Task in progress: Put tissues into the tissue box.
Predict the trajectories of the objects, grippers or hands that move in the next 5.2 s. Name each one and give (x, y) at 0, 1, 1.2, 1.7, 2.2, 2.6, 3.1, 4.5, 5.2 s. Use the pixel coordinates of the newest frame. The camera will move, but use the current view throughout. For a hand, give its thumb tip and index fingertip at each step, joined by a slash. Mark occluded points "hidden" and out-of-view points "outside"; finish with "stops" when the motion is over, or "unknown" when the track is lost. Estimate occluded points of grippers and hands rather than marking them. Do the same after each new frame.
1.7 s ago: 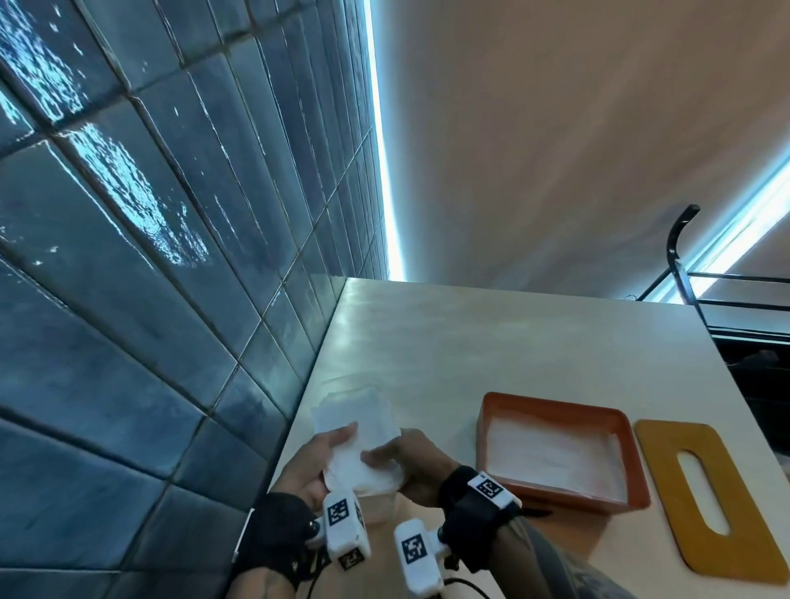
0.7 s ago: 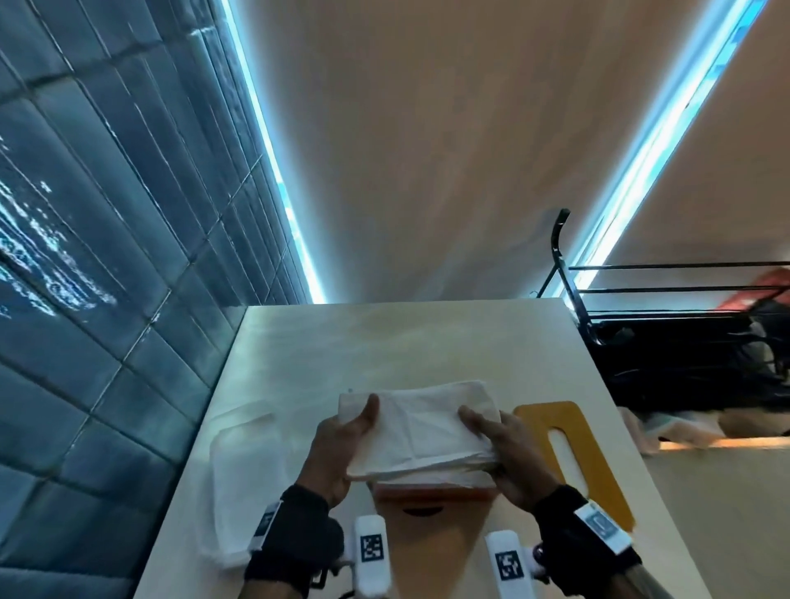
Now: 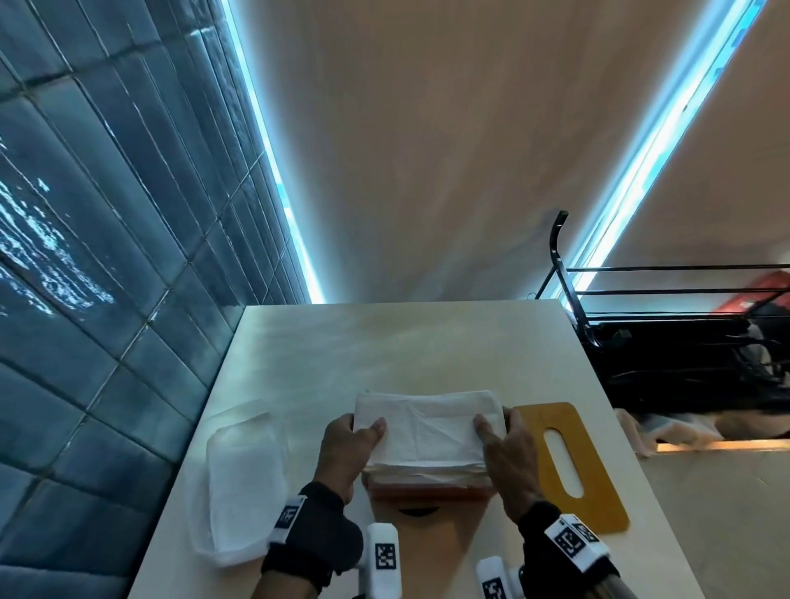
stack of white tissues: (428, 432) (430, 449) (430, 451) (432, 452) (432, 452) (432, 452) (432, 452) hidden hidden
stack of white tissues: (246, 487) (246, 487) (246, 487) (242, 478) (238, 482) (232, 473) (208, 461) (450, 428) (440, 434)
left hand: (381, 422)/(376, 422) (392, 459)/(394, 428) (392, 461)/(397, 435) (263, 493)/(231, 476) (256, 480)/(223, 493) (249, 481)/(239, 487) (230, 450)/(230, 466) (418, 406)/(404, 398) (396, 425)/(375, 384)
right hand: (476, 415)/(484, 412) (469, 453)/(457, 431) (466, 458)/(454, 434) (288, 489)/(277, 478) (279, 500)/(286, 483) (275, 506)/(284, 488) (259, 447)/(258, 469) (491, 394)/(484, 394) (478, 407)/(489, 383)

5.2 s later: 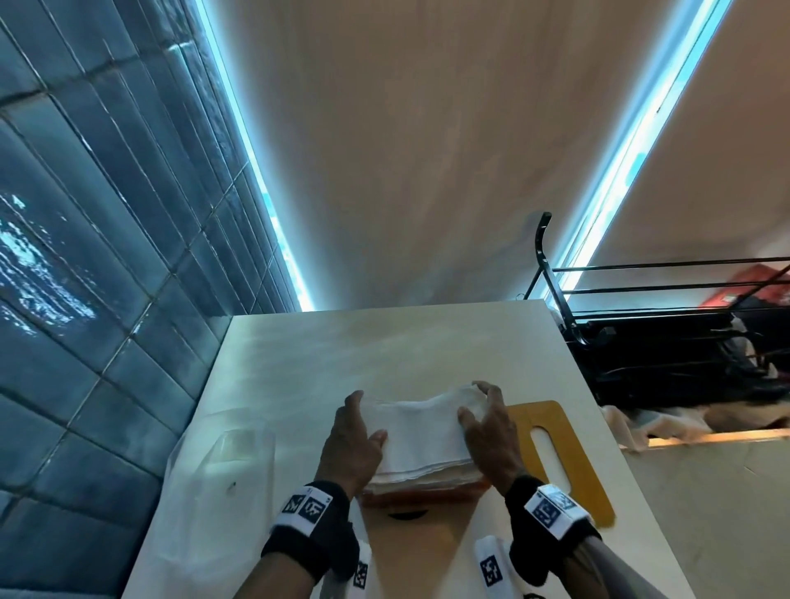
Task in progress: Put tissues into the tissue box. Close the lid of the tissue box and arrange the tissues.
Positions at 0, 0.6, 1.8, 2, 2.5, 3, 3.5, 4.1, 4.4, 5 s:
stack of white tissues: (421, 436) (418, 453) (430, 441) (417, 450) (417, 450) (417, 450) (417, 450) (406, 446) (401, 444) (390, 440)
yellow slotted tissue box lid: (558, 461) (558, 461) (529, 420) (453, 411) (419, 446) (420, 448) (419, 448) (425, 450) stops
left hand: (382, 429)/(361, 389) (397, 467)/(399, 428) (462, 441)/(475, 398) (426, 457)/(433, 392) (397, 498)/(395, 451) (404, 475)/(395, 451) (378, 452)/(351, 416) (412, 463)/(388, 397) (410, 464)/(389, 396) (425, 481)/(406, 397)
right hand: (463, 408)/(473, 384) (447, 461)/(436, 418) (512, 454)/(520, 436) (456, 469)/(456, 437) (438, 478)/(428, 457) (462, 438)/(473, 457) (460, 439)/(473, 441) (423, 449)/(402, 443) (404, 458)/(394, 438) (419, 450)/(421, 449)

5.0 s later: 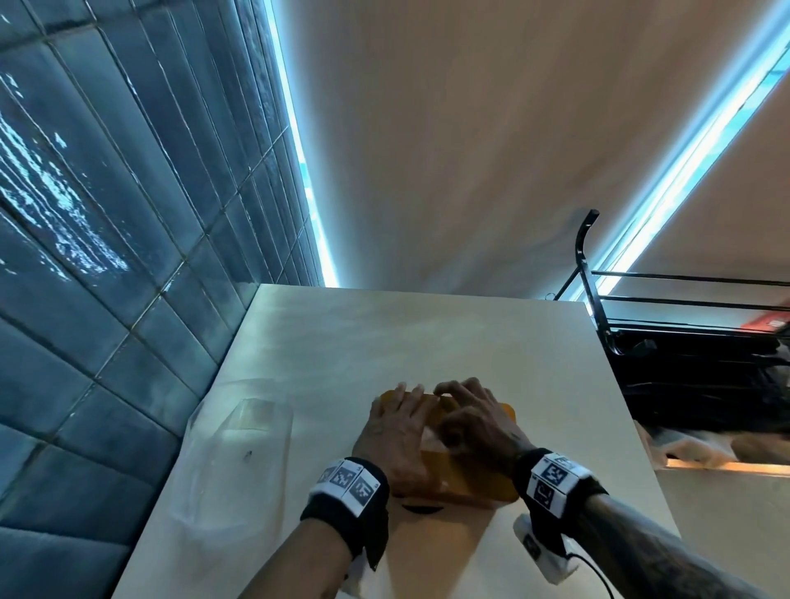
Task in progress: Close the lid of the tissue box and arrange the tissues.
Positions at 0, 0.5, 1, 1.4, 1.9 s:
stack of white tissues: (431, 441) (444, 439) (449, 439) (455, 440) (458, 440)
left hand: (449, 480)/(435, 390) (448, 489)/(435, 395) (428, 426)/(429, 421) (428, 421)/(430, 418) (424, 421)/(429, 412)
right hand: (443, 447)/(446, 446) (461, 436)/(455, 437) (454, 433)/(455, 413) (459, 429)/(462, 428) (450, 428)/(448, 411)

